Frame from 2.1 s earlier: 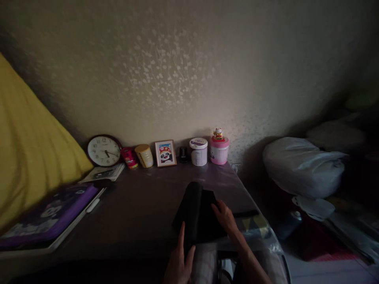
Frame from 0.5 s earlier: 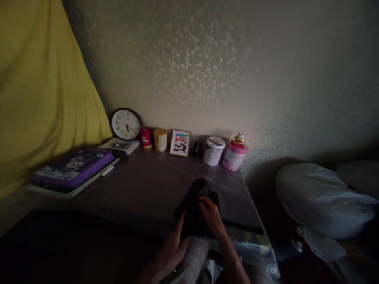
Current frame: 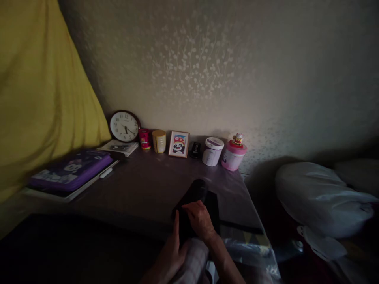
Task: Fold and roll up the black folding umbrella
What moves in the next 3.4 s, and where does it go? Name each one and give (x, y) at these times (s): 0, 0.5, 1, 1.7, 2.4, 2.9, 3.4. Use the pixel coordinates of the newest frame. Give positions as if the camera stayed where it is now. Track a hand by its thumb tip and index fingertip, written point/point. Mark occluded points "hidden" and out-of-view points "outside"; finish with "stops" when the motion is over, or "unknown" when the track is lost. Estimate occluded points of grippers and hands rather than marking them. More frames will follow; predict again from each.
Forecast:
right hand: (188, 209)/(182, 207) (194, 205)/(188, 202) (202, 194)/(197, 190) (220, 204)/(216, 201) (205, 196)/(207, 192) (197, 197)/(196, 191) (189, 211)/(184, 206)

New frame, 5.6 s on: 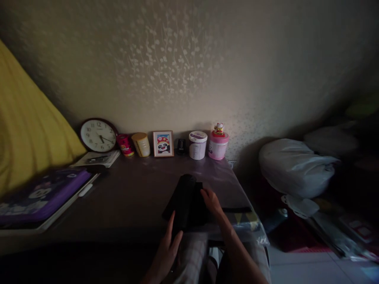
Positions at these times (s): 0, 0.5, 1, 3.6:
right hand: (202, 190)/(201, 189) (199, 190)/(198, 188) (187, 188)/(189, 183) (185, 189)/(196, 184)

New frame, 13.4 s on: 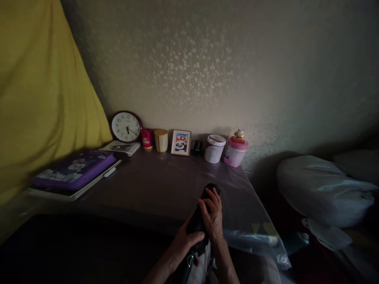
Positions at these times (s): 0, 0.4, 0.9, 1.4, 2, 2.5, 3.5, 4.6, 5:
black folding umbrella: (203, 215) (198, 212) (198, 206) (198, 205) (198, 205) (198, 204) (194, 211) stops
left hand: (203, 234)/(199, 213) (200, 227)/(196, 210) (197, 228)/(194, 204) (194, 228)/(190, 202) (193, 230)/(190, 203) (193, 230)/(190, 203) (184, 244)/(183, 214) stops
right hand: (201, 202)/(199, 204) (212, 203)/(211, 207) (204, 208)/(201, 208) (201, 208)/(196, 208) (197, 207)/(192, 208) (196, 203)/(193, 206) (208, 206)/(204, 201) (191, 207)/(188, 203) (206, 205)/(204, 208)

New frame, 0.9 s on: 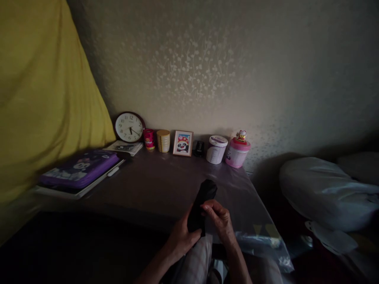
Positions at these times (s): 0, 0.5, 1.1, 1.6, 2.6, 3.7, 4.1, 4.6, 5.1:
black folding umbrella: (200, 207) (200, 205) (200, 206) (200, 205) (196, 212) (195, 211) (195, 211) (195, 212) (189, 205)
left hand: (199, 229)/(196, 204) (195, 229)/(192, 203) (195, 230)/(192, 204) (195, 230)/(192, 204) (185, 245)/(185, 215) (184, 245)/(185, 218) (184, 244)/(185, 216) (185, 240)/(182, 215) (182, 217)/(182, 217)
right hand: (205, 208)/(202, 209) (203, 208)/(198, 208) (199, 207)/(194, 208) (198, 204)/(195, 206) (210, 207)/(205, 202) (192, 208)/(189, 203) (208, 206)/(206, 208) (212, 213)/(204, 210) (231, 205)/(226, 203)

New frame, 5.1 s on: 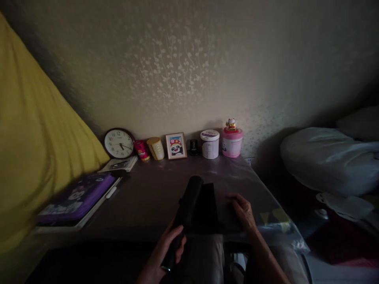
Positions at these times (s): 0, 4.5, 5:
black folding umbrella: (189, 209) (209, 199) (214, 201)
left hand: (182, 224)/(185, 222) (209, 225)/(208, 226) (214, 234)/(205, 215)

